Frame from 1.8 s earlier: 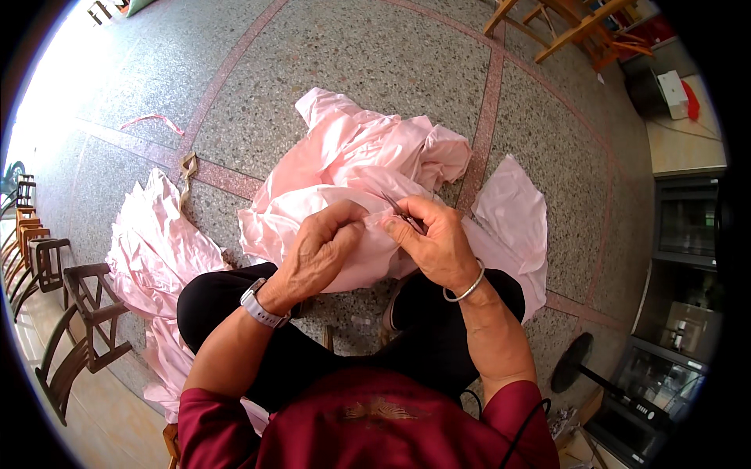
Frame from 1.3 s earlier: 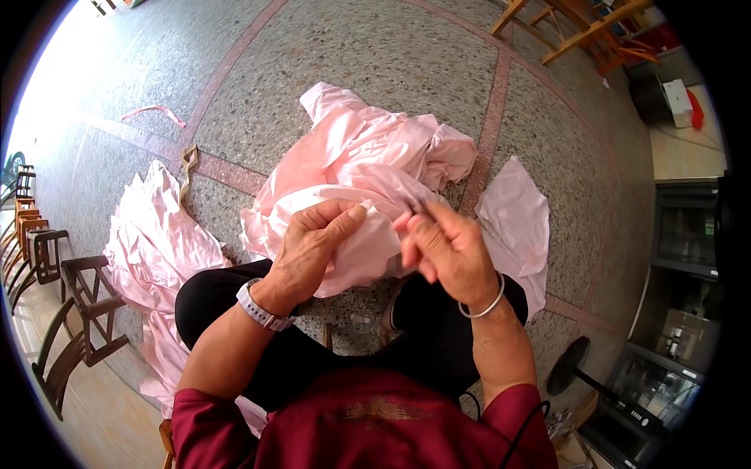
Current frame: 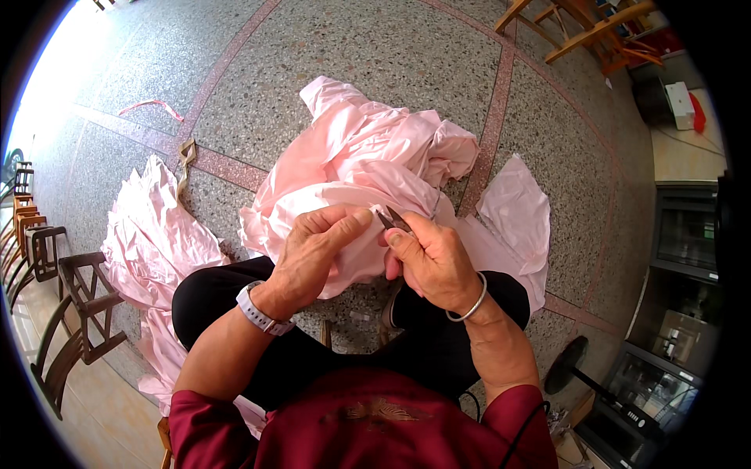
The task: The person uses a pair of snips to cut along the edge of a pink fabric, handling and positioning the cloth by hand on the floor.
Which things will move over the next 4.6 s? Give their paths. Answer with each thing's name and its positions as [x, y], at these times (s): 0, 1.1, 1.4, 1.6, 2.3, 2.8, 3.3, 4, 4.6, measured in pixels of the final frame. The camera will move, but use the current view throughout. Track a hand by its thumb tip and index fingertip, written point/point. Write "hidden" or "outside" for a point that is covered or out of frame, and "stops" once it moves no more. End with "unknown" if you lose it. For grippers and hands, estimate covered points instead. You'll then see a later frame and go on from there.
small metal thread snips: [398, 224] [401, 226] [402, 226] [398, 227] [395, 228] [385, 212] [408, 207] [409, 214] [410, 216]
right hand: [392, 237]/[385, 241] [396, 234]/[379, 234] [399, 233]/[379, 235] [395, 240]/[382, 240] [392, 240]/[379, 238] [380, 219]/[376, 242] [377, 223]/[389, 208] [385, 227]/[394, 222] [403, 228]/[394, 232]

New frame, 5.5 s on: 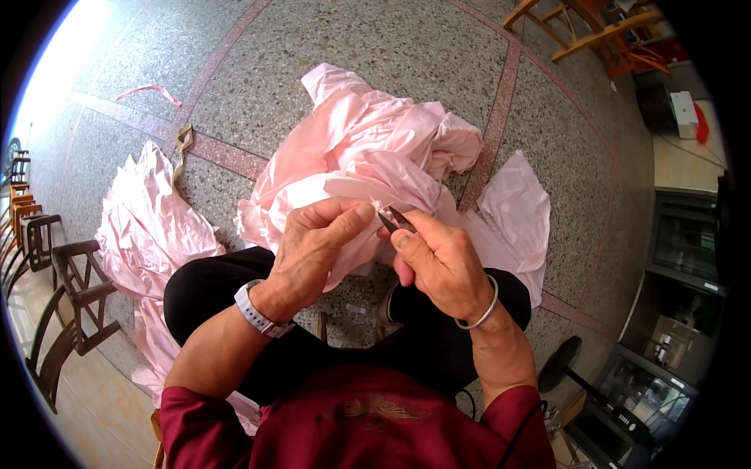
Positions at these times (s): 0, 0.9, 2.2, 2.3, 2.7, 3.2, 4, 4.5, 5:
small metal thread snips: [399, 224] [399, 222] [423, 222] [453, 206] [429, 206] [409, 227] [402, 228] [415, 271] [433, 225]
left hand: [364, 209]/[381, 217] [362, 207]/[378, 216] [379, 223]/[387, 232] [377, 222]/[385, 232] [380, 223]/[385, 230] [370, 217]/[378, 227] [371, 218]/[379, 228] [370, 217]/[377, 228] [370, 212]/[375, 229]
right hand: [402, 234]/[396, 244] [397, 230]/[391, 238] [405, 210]/[415, 208] [428, 191]/[437, 191] [405, 211]/[406, 215] [417, 229]/[408, 239] [404, 233]/[402, 250] [416, 280]/[414, 290] [403, 234]/[408, 216]

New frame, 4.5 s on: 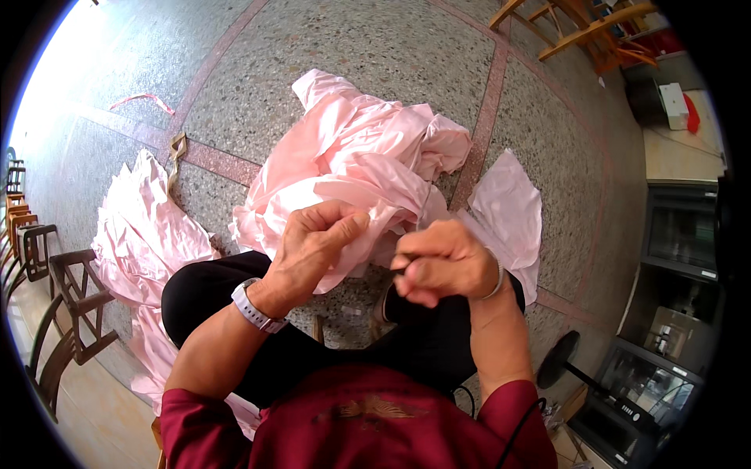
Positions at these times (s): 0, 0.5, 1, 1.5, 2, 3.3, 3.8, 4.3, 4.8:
small metal thread snips: [406, 265] [422, 221] [409, 215] [413, 195] [413, 199] [408, 204] [447, 191] [450, 191] [454, 180]
left hand: [361, 216]/[368, 227] [361, 211]/[367, 227] [375, 216]/[381, 231] [370, 222]/[360, 233] [379, 238]/[369, 242] [378, 224]/[369, 211] [342, 228]/[335, 219] [336, 209]/[336, 205] [348, 212]/[344, 213]
right hand: [407, 273]/[406, 284] [393, 231]/[398, 213] [385, 213]/[400, 209] [397, 195]/[410, 193] [392, 197]/[399, 205] [385, 225]/[381, 216] [418, 201]/[416, 203] [420, 199]/[417, 202] [433, 185]/[425, 196]

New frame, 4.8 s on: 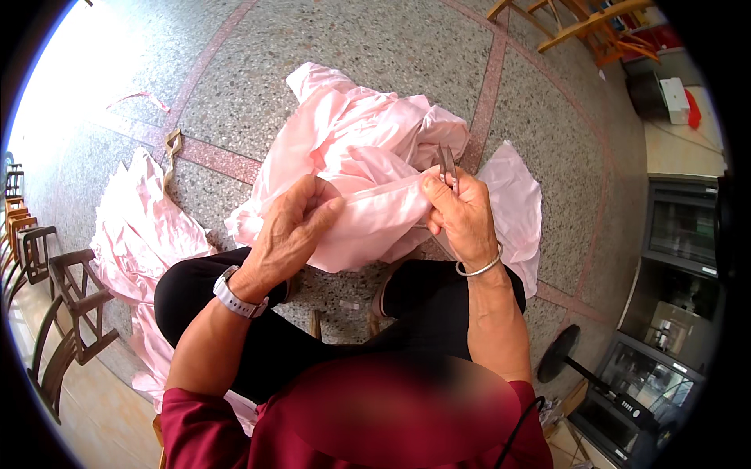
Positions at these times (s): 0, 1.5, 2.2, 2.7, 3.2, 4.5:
small metal thread snips: [448, 171] [383, 215] [382, 197] [381, 216] stops
left hand: [340, 206]/[337, 207] [354, 200]/[366, 218] [349, 199]/[364, 214] [346, 195]/[356, 212] stops
right hand: [427, 177]/[419, 189] [386, 224]/[377, 231] [382, 209]/[378, 226] [383, 224]/[373, 234] stops

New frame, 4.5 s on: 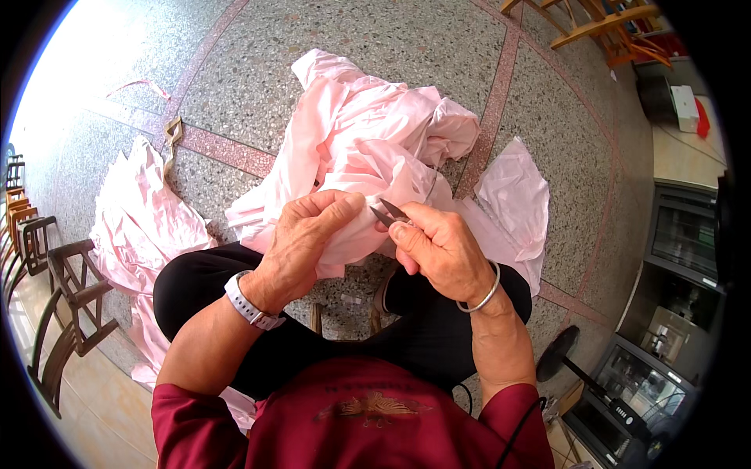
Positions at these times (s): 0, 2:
right hand: [395, 227]/[383, 232] [398, 227]/[394, 243]

